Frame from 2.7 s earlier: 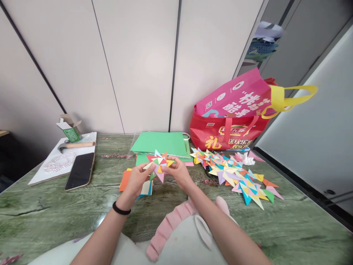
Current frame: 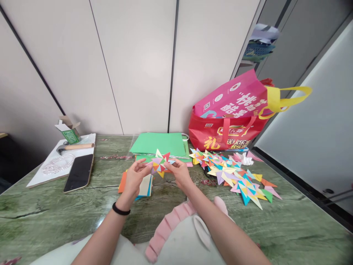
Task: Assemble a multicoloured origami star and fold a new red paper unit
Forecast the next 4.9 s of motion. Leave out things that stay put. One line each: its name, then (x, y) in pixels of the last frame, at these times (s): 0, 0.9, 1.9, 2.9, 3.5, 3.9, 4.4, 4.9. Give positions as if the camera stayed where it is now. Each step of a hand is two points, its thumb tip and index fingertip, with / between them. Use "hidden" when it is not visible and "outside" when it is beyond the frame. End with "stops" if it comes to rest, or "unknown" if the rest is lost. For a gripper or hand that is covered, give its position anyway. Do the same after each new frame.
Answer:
multicoloured origami star: (159, 163) (157, 161) (163, 166) (165, 151) (192, 149) hidden hidden hidden
stack of small coloured paper squares: (141, 185) (141, 185) (141, 185) (141, 185) (142, 185) (145, 182) stops
left hand: (153, 166)/(148, 161) (154, 165)/(155, 164) (158, 169)/(157, 170) (147, 166)/(143, 157) (135, 201)/(141, 171) (140, 197)/(143, 177) (148, 190)/(147, 182) (146, 189)/(146, 184)
right hand: (165, 164)/(165, 161) (169, 161)/(170, 159) (166, 160)/(167, 164) (171, 159)/(174, 158) (186, 154)/(190, 156) (173, 158)/(177, 156) (156, 183)/(156, 170) (161, 177)/(153, 175)

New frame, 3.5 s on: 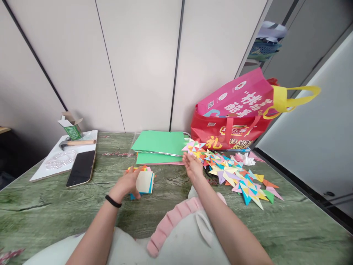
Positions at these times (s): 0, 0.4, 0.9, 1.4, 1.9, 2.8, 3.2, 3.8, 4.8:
stack of small coloured paper squares: (143, 182) (146, 179) (150, 179) stops
left hand: (136, 198)/(143, 168) (142, 194)/(145, 174) (149, 187)/(148, 179) (148, 186)/(147, 181) (147, 185)/(148, 181) (146, 189)/(147, 181) (147, 189)/(147, 182) (147, 187)/(148, 179) (149, 180)/(147, 181)
right hand: (188, 152)/(191, 155) (175, 156)/(179, 155) (157, 180)/(157, 168) (162, 174)/(155, 173) (159, 173)/(153, 173) (159, 175)/(155, 167) (155, 175)/(155, 169) (156, 174)/(155, 169) (155, 179)/(158, 169)

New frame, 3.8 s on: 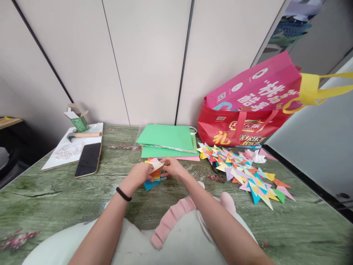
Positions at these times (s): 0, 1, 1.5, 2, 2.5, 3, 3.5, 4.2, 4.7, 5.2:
yellow paper square: hidden hidden (156, 170) (156, 170) (158, 169) (160, 175) (162, 174) (162, 173) (162, 174) (163, 176)
left hand: (151, 180)/(152, 172) (153, 174)/(151, 174) (147, 167)/(148, 170) (150, 168)/(151, 168) (154, 167)/(154, 166) (154, 176)/(152, 169) (155, 181)/(152, 172) (156, 176)/(151, 169) stops
right hand: (160, 168)/(160, 163) (159, 173)/(163, 163) (161, 170)/(163, 163) (162, 168)/(163, 163) (159, 167)/(162, 168) (158, 168)/(164, 170) (158, 169)/(166, 170) (161, 163)/(167, 168) (164, 166)/(168, 169) (167, 172)/(167, 168)

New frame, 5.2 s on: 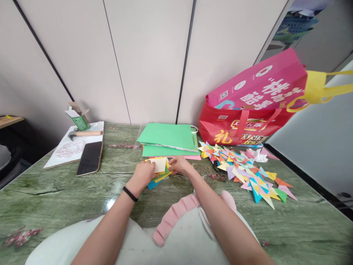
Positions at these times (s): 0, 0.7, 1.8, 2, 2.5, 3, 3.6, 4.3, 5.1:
yellow paper square: (164, 174) (165, 174) (161, 167) (176, 160) (176, 169) (178, 169) (179, 172) (166, 178) (166, 178)
left hand: (157, 176)/(153, 169) (155, 173)/(152, 169) (149, 166)/(151, 167) (148, 166)/(150, 168) (148, 166)/(150, 168) (153, 174)/(152, 171) (151, 177)/(155, 169) (155, 181)/(153, 165) (155, 181)/(152, 167)
right hand: (168, 171)/(168, 167) (167, 169)/(168, 165) (167, 166)/(168, 161) (182, 160)/(181, 158) (179, 173)/(182, 162) (185, 171)/(182, 161) (182, 175)/(180, 165) (168, 173)/(166, 167) (170, 170)/(169, 171)

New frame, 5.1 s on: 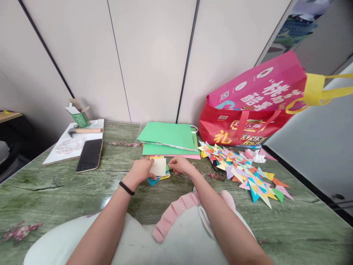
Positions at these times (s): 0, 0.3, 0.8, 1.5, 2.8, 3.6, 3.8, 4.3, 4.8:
left hand: (154, 179)/(152, 165) (157, 179)/(154, 162) (155, 169)/(156, 158) (153, 170)/(155, 158) (154, 167)/(152, 164) (153, 167)/(154, 163) (153, 166)/(154, 163) stops
right hand: (170, 168)/(169, 170) (168, 164)/(165, 166) (167, 164)/(164, 163) (165, 161)/(166, 165) (163, 169)/(165, 170) (166, 161)/(163, 164) (167, 164)/(165, 165) (167, 164)/(166, 164) (163, 172)/(164, 164)

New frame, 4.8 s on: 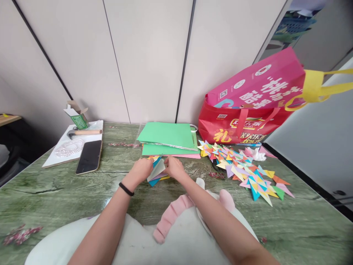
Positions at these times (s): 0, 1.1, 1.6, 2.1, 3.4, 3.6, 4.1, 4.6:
lilac paper square: (162, 175) (175, 155) (168, 169) hidden hidden hidden hidden hidden
left hand: (152, 164)/(152, 165) (151, 164)/(152, 164) (163, 175)/(153, 167) (152, 166)/(152, 167) stops
right hand: (163, 173)/(164, 164) (185, 157)/(182, 153) (166, 164)/(166, 159) unknown

